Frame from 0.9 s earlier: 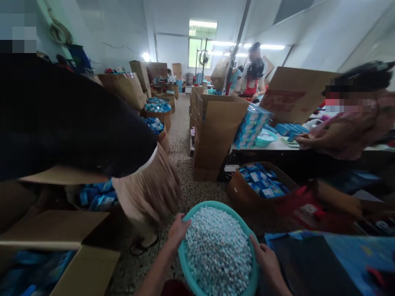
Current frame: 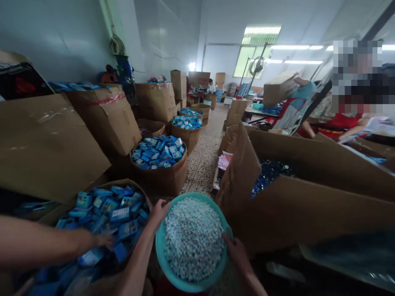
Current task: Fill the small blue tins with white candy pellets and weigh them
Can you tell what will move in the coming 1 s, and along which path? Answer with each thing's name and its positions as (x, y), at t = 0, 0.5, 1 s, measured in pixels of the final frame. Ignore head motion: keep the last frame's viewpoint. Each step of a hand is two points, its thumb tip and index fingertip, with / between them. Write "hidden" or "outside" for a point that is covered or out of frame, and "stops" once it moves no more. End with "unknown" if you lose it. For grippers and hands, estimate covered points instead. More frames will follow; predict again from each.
teal basin of white candy pellets: (193, 241) (185, 167) (204, 141)
left hand: (169, 202)/(167, 202) (170, 155)/(168, 157) (191, 135)/(188, 138)
right hand: (222, 231)/(226, 242) (204, 159)/(205, 168) (216, 134)/(216, 139)

